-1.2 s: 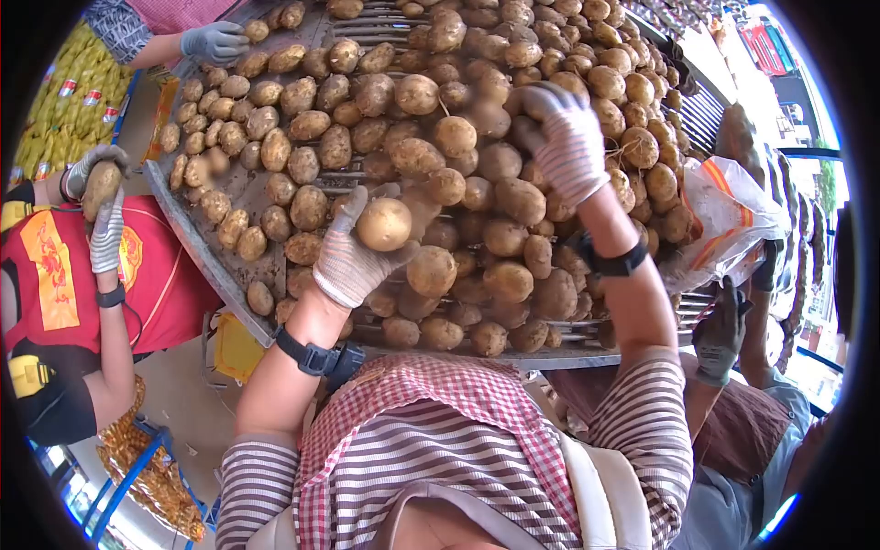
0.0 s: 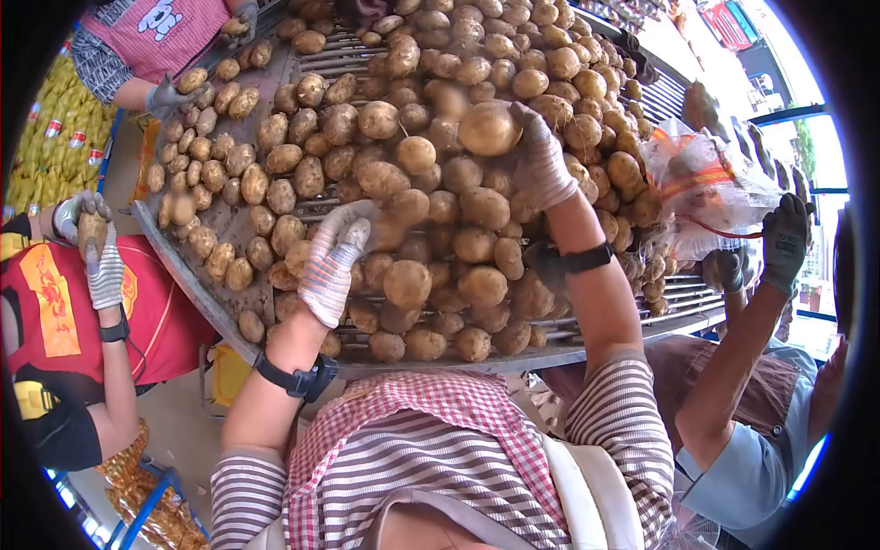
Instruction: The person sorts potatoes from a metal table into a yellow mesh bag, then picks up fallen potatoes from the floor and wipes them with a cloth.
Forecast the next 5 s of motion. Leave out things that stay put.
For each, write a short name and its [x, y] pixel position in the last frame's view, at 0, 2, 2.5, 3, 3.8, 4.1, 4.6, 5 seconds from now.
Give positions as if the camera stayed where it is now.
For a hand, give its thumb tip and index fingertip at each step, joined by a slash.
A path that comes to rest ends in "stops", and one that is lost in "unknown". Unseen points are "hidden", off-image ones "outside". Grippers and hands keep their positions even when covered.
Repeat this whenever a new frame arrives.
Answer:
round pale potato: hidden [307, 308] [346, 357] [314, 386] [252, 442] [237, 426] hidden hidden
large pale potato: [488, 129] [324, 357] [351, 401] [338, 430] [280, 459] [261, 437] hidden hidden
oval pale potato: hidden [360, 304] [402, 352] [382, 395] [273, 436] [252, 419] hidden hidden
left hand: [361, 224]/[368, 208] [257, 291]/[347, 281] [340, 372]/[375, 302] [311, 411]/[339, 357] [235, 446]/[258, 424] [222, 432]/[238, 411] [294, 453]/[288, 447] [400, 467]/[400, 466]
right hand: [514, 104]/[487, 103] [389, 283]/[358, 265] [460, 271]/[435, 272] [482, 333]/[488, 319] [436, 297]/[434, 272] [434, 295]/[435, 270] [335, 369]/[304, 356] [342, 372]/[310, 362]

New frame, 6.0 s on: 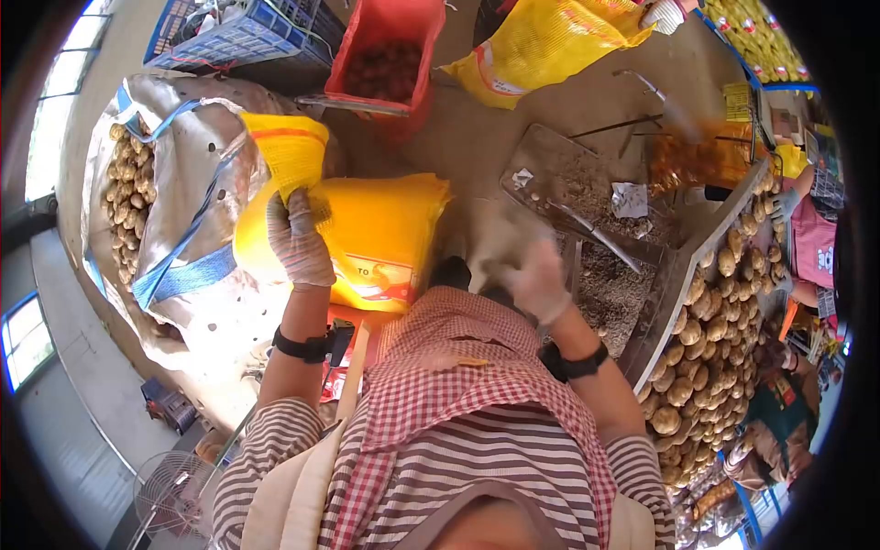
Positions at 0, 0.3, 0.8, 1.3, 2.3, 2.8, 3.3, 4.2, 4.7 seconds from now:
yellow mesh potato bag: [309, 213] [329, 210] [625, 140] [775, 131] [646, 58] [650, 23] [742, 53] [457, 86] [607, 89]
left hand: [295, 191]/[297, 180] [398, 241]/[379, 197] [443, 186]/[462, 194] [587, 157]/[597, 163] [505, 68]/[500, 62] [554, 56]/[561, 69] [569, 58]/[580, 64] [299, 116]/[319, 104] [368, 75]/[367, 84]
right hand: [484, 267]/[506, 213] [392, 261]/[393, 228] [639, 131]/[595, 120] [739, 126]/[717, 102] [601, 161]/[610, 163] [577, 116]/[572, 115] [631, 130]/[628, 123] [534, 132]/[544, 134] [622, 111]/[622, 114]

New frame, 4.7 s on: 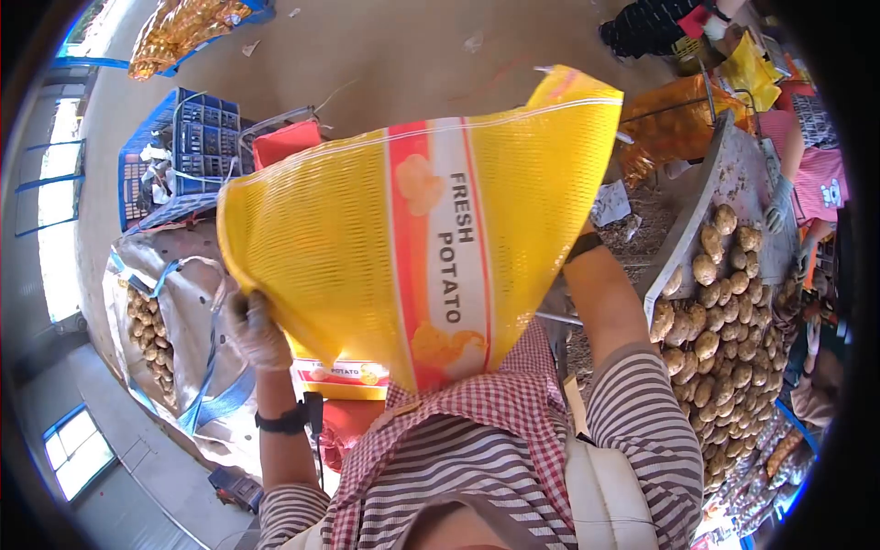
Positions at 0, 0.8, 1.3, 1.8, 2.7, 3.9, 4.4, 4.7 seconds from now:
yellow mesh potato bag: [413, 247] [506, 163] [515, 194] [531, 227] [583, 173] [575, 164] [573, 174] [573, 180]
left hand: [252, 292]/[256, 297] [461, 178]/[465, 178] [498, 219]/[497, 216] [511, 250]/[487, 213] [552, 164]/[553, 155] [532, 132]/[535, 119] [535, 144]/[530, 125] [524, 182]/[517, 161]
right hand: [529, 160]/[535, 159] [487, 226]/[493, 212] [513, 253]/[513, 237] [562, 217]/[561, 212] [605, 182]/[619, 171] [621, 151]/[619, 138] [613, 170]/[612, 162] [618, 182]/[619, 177]

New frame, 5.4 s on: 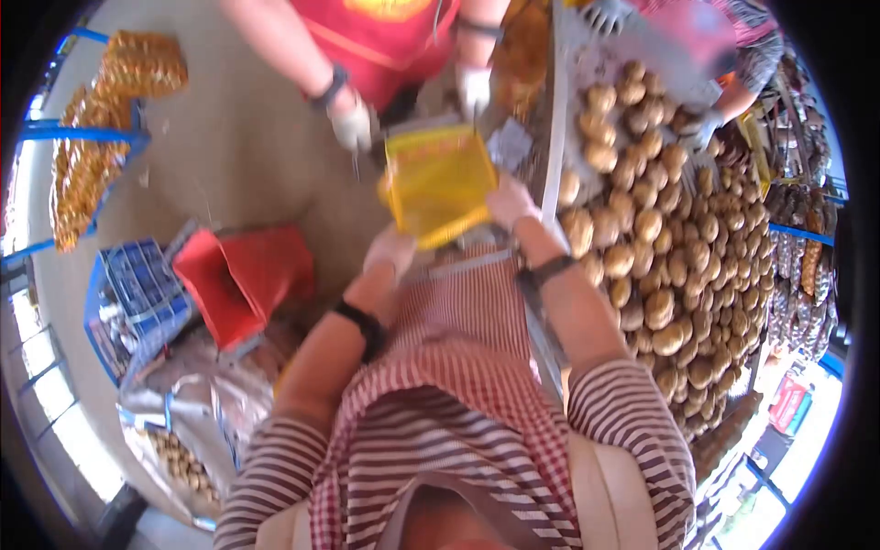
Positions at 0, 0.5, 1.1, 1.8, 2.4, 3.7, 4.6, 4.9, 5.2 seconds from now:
yellow mesh potato bag: [439, 183] [444, 199] [440, 206] [445, 202] [447, 188] hidden hidden hidden hidden
left hand: [410, 231]/[406, 236] [416, 238]/[429, 250] [411, 243]/[412, 242] [409, 247]/[409, 239] [408, 239]/[394, 222] [613, 458]/[610, 448] [529, 534]/[527, 531] [491, 524]/[492, 520] [481, 487]/[484, 485]
right hand: [488, 202]/[490, 193] [498, 217]/[502, 211] [491, 223]/[485, 217] [493, 216]/[488, 212] [517, 235]/[519, 228] [505, 485]/[498, 482] [451, 500]/[445, 494] [439, 502]/[434, 498] [447, 466]/[441, 460]

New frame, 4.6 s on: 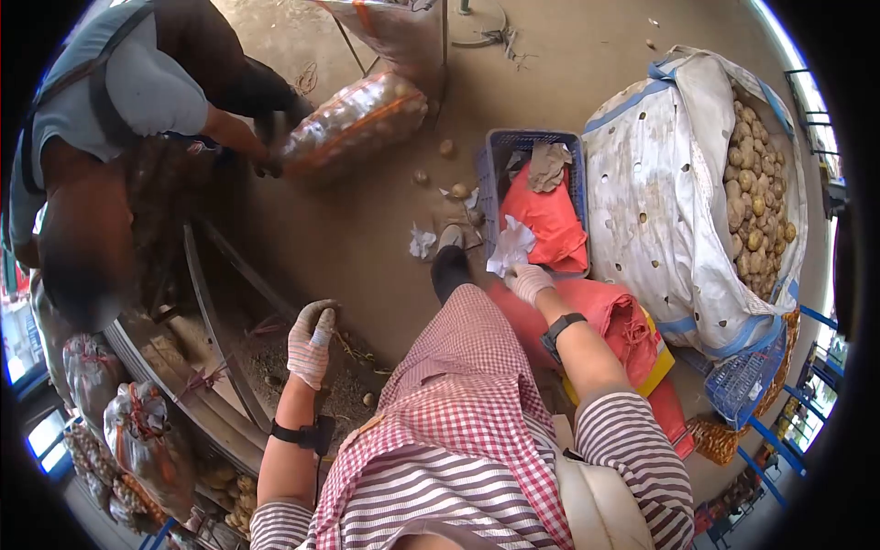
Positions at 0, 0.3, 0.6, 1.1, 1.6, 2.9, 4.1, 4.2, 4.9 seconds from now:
muddy brown potato: [421, 177] [421, 177] [421, 177] [423, 175] [440, 162] [592, 134] [419, 177] [346, 189] hidden
round brown potato: [447, 147] [447, 147] [447, 147] [447, 147] [447, 147] [577, 108] [406, 149] [319, 171] hidden
small smooth yellow potato: [459, 191] [459, 191] [459, 191] [459, 191] [459, 191] [696, 189] [511, 173] [466, 153] [97, 369]
dark dirt-covered potato: [474, 216] [474, 216] [474, 216] [476, 214] [463, 197] hidden hidden hidden hidden
left hand: [329, 310]/[331, 302] [377, 182]/[375, 183] [389, 172]/[381, 169] [417, 174]/[420, 168] [441, 163]/[444, 151] [585, 85]/[604, 116] [406, 132]/[407, 166] [308, 160]/[326, 186] [196, 468]/[201, 482]
right hand: [506, 275]/[510, 272] [498, 201]/[502, 199] [470, 222]/[478, 219] [465, 212]/[484, 217] [457, 196]/[473, 194] [706, 189]/[698, 180] [508, 150]/[510, 146] [457, 131]/[462, 127] [145, 322]/[142, 311]

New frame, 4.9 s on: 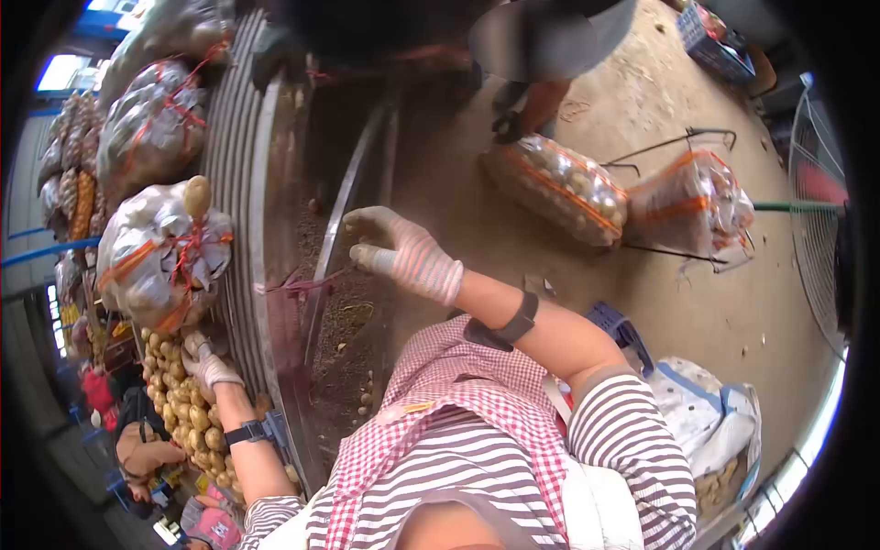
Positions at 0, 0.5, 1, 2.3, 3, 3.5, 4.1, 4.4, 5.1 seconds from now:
clear orange-striped sack of potatoes: [557, 190] [557, 190] [557, 190] [536, 197] [545, 202] [543, 202] [539, 206] [543, 202] [614, 205]
left hand: [197, 335]/[186, 343] [495, 269]/[487, 247] [555, 286]/[552, 275] [530, 275]/[528, 271] [532, 273]/[531, 269] [533, 280]/[533, 277] [528, 301]/[528, 297] [523, 303]/[522, 301] [595, 273]/[609, 282]
right hand: [356, 255]/[349, 221] [602, 296]/[602, 295] [640, 228]/[638, 231] [600, 253]/[593, 255] [603, 248]/[595, 245] [602, 245]/[592, 246] [592, 257]/[581, 261] [580, 259]/[574, 263] [668, 339]/[652, 343]

